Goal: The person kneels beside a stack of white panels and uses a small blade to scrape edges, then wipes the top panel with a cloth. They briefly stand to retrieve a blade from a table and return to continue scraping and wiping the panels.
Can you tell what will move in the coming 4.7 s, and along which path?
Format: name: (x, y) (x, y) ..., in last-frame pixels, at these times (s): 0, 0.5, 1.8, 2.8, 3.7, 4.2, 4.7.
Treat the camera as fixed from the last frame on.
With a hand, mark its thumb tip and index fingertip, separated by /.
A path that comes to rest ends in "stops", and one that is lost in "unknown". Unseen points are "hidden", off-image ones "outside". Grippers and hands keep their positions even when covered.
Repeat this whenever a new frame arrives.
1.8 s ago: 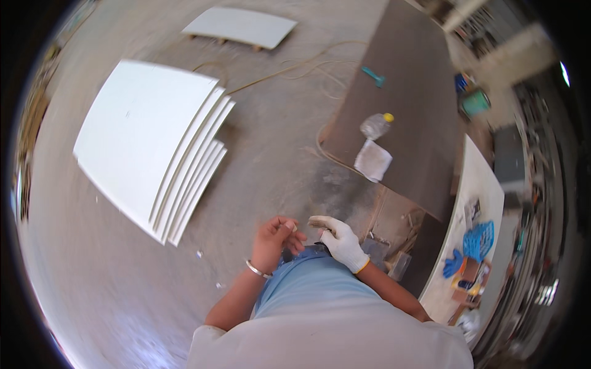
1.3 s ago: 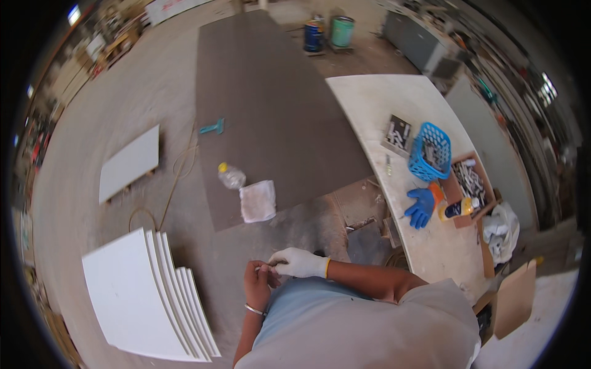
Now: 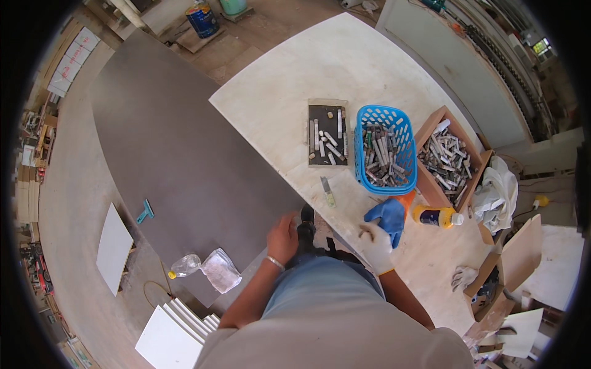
left hand: (293, 224)/(294, 220) (312, 159)/(310, 160) (293, 147)/(306, 147) (301, 151)/(303, 143) (316, 137)/(311, 131) (318, 141)/(311, 131) (315, 144)/(308, 136)
right hand: (363, 232)/(359, 227) (373, 228)/(371, 224) stops

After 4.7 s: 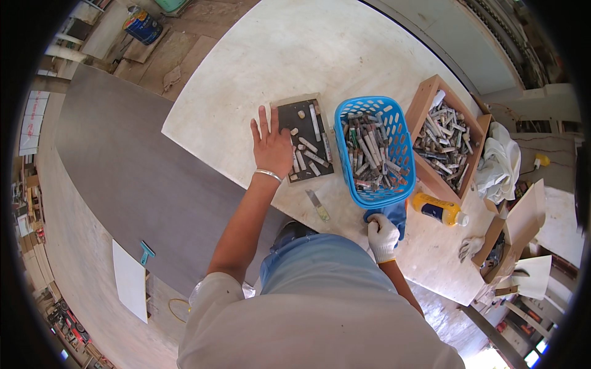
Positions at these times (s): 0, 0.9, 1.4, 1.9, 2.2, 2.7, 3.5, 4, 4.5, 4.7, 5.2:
white wax filler stick: hidden (297, 143) (293, 158) (285, 134) (282, 125) stops
short white wax filler stick: (307, 145) (307, 145) (307, 145) (307, 145) (307, 145) (307, 145) (315, 145) (308, 150) (305, 144) (308, 137) (311, 133)
left hand: (291, 146)/(282, 139) (300, 148)/(295, 141) (300, 165)/(291, 154) (289, 125)/(283, 116) (287, 147)/(286, 137) (308, 163)/(304, 154) (309, 148)/(305, 141) (309, 160)/(300, 147) (310, 151)/(305, 146) (312, 139)/(308, 138) (287, 141)/(285, 139)

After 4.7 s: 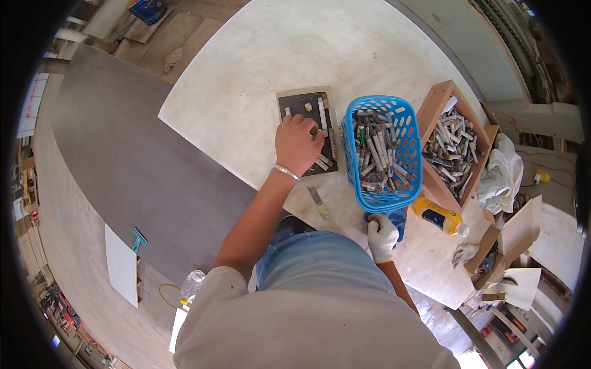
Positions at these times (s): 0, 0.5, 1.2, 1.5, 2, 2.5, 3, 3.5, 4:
left hand: (318, 134)/(313, 132) (291, 134)/(290, 132) (312, 161)/(318, 152) (308, 152)/(313, 145) (281, 236)/(283, 231) (300, 324)/(300, 322) (344, 338)/(343, 332) (327, 348)/(327, 344) (318, 346)/(316, 339)
right hand: (375, 220)/(371, 217) (373, 222)/(371, 219) (371, 218)/(368, 215) (367, 214)/(365, 211) (365, 212)/(361, 208) (367, 228)/(361, 225) (351, 256)/(352, 259) (318, 285)/(321, 286) (276, 301)/(280, 301)

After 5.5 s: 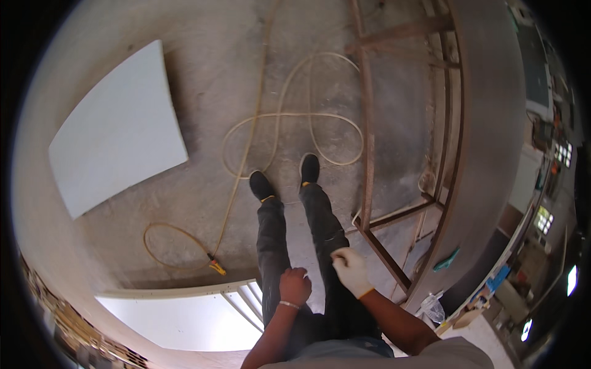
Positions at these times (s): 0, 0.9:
left hand: (306, 278)/(305, 273) (268, 139)/(262, 134)
right hand: (337, 258)/(335, 256) (312, 121)/(315, 115)

